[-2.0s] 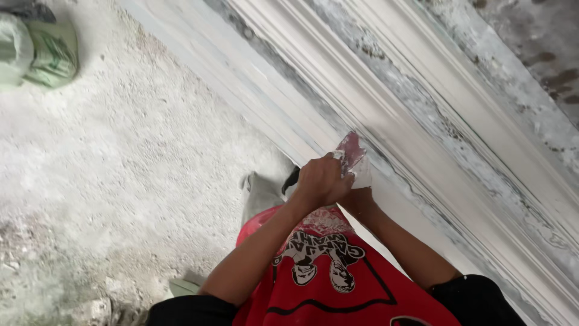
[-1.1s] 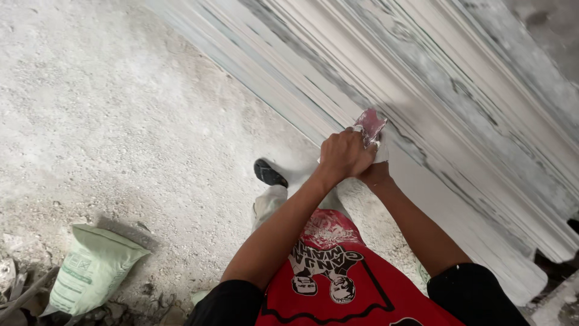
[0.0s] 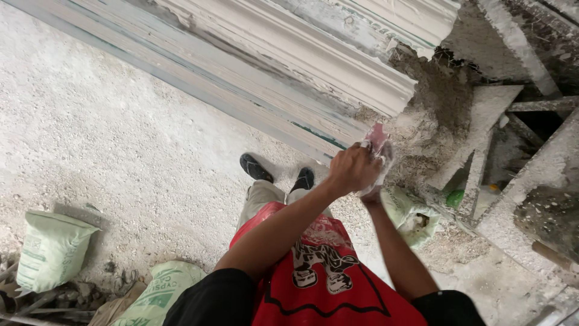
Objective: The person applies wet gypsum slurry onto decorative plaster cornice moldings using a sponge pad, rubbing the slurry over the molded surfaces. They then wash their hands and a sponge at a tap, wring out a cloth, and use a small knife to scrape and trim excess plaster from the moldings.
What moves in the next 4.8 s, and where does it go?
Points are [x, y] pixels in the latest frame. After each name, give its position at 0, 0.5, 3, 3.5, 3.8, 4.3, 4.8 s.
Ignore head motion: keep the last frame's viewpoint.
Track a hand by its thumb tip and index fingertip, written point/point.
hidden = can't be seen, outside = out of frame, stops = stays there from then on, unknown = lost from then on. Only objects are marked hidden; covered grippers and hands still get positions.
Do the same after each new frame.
maroon plastic profile scraper: [377, 143] [410, 180] outside outside outside outside outside
left hand: [377, 160]/[367, 167] [411, 189]/[397, 195] outside outside outside outside outside
right hand: [349, 161]/[362, 141] [397, 162]/[404, 162] outside outside outside outside outside

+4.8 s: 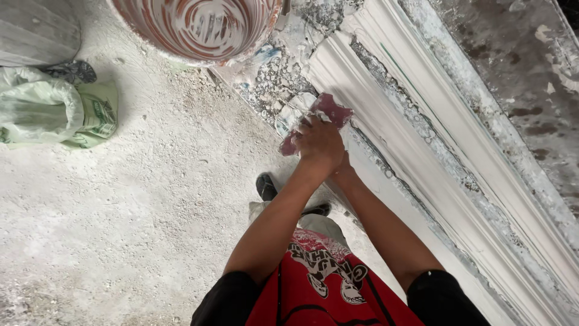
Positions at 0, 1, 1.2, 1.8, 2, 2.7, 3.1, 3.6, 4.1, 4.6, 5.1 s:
maroon plastic profile scraper: [321, 120] [355, 170] [370, 189] [413, 237] [435, 260] [497, 310] outside outside outside outside outside
left hand: [335, 143]/[320, 130] [364, 189]/[348, 181] [378, 213]/[362, 206] [418, 260]/[405, 258] [439, 280]/[427, 278] outside/[484, 325] outside outside outside outside outside
right hand: [305, 152]/[311, 131] [328, 197]/[335, 177] [340, 211]/[342, 191] [380, 261]/[385, 238] [402, 280]/[411, 261] [472, 323]/[476, 309] outside outside outside outside outside

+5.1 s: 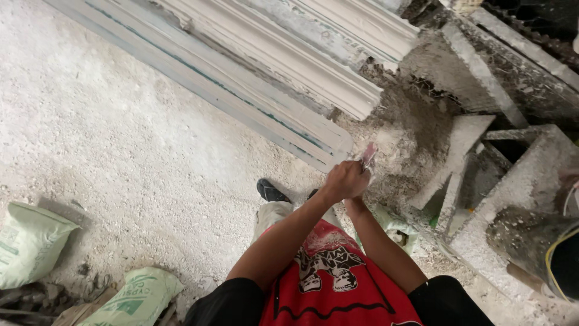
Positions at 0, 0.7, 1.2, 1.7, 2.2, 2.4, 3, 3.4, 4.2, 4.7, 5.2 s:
maroon plastic profile scraper: [367, 158] [395, 209] [346, 176] [352, 171] [359, 171] [369, 162] [418, 153] [415, 191] [421, 150] [415, 194] [418, 176]
left hand: [364, 175]/[359, 175] [389, 210]/[381, 222] [342, 177]/[338, 182] [347, 174]/[342, 181] [352, 175]/[351, 181] [356, 176]/[361, 177] [392, 168]/[401, 162] [389, 198]/[388, 196] [408, 158]/[408, 152] [401, 192]/[399, 188] [416, 180]/[417, 179]
right hand: [347, 151]/[357, 154] [435, 193]/[421, 194] [546, 102]/[529, 101] outside/[560, 77] [545, 105]/[549, 106] [474, 130]/[471, 126] [433, 171]/[430, 156] [472, 143]/[446, 133] [415, 181]/[419, 165] [410, 191]/[410, 185] [403, 184]/[405, 179]

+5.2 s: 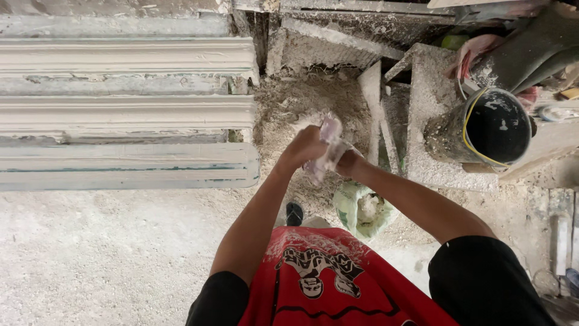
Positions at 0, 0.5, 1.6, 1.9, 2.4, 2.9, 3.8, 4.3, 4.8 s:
maroon plastic profile scraper: [325, 145] [308, 128] [350, 161] [312, 169] [294, 169] [238, 184] outside outside outside
left hand: [325, 149]/[327, 147] [295, 141]/[299, 136] [323, 165]/[337, 166] [302, 168]/[313, 165] [287, 184]/[285, 180] [241, 202]/[242, 195] outside outside outside
right hand: [326, 158]/[328, 152] [328, 167]/[328, 157] [350, 156]/[327, 158] [372, 143]/[352, 151] [368, 121]/[364, 123] [260, 153]/[245, 152] outside outside outside

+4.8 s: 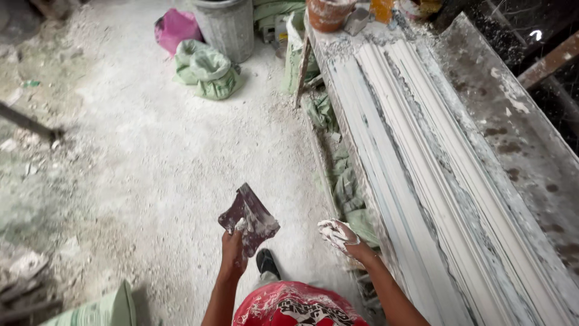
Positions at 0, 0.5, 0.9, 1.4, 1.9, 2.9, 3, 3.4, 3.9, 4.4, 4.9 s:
maroon plastic profile scraper: [249, 220] [275, 131] [278, 93] [275, 69] [286, 68] [290, 72] [290, 71] [295, 77] [305, 87] [318, 167] [305, 294]
small plaster-coated blue scraper: hidden [340, 39] [340, 39] hidden hidden hidden hidden [341, 53] [327, 86] [299, 185] outside
left hand: [242, 222]/[247, 217] [270, 136]/[276, 135] [274, 100]/[278, 101] [269, 73]/[273, 74] [280, 67]/[285, 70] [283, 72]/[289, 74] [283, 71]/[290, 74] [286, 76]/[293, 79] [298, 84]/[303, 88] [310, 162]/[312, 168] [305, 278]/[303, 287]
right hand: [327, 239]/[328, 215] [324, 150]/[321, 136] [342, 78]/[344, 66] [344, 76]/[351, 81] [341, 73]/[345, 74] [343, 79]/[342, 76] [343, 73]/[344, 69] [340, 79]/[340, 79] [315, 120]/[337, 118] [290, 207]/[304, 219] outside

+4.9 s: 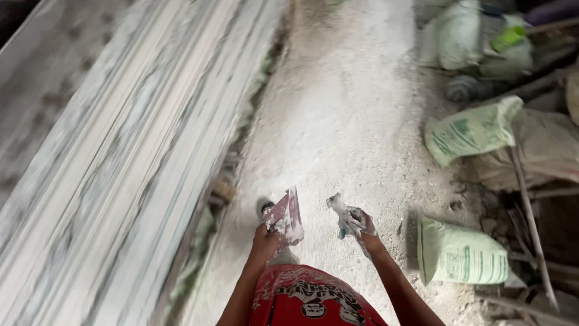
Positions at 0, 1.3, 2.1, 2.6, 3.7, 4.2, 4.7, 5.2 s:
maroon plastic profile scraper: [285, 218] [350, 17] outside outside outside outside outside outside
small plaster-coated blue scraper: [342, 214] [402, 2] outside outside outside outside outside outside
left hand: [278, 231]/[283, 225] [343, 16]/[344, 15] outside outside outside outside outside outside
right hand: [347, 219]/[345, 204] [406, 6]/[403, 11] outside outside outside outside outside outside

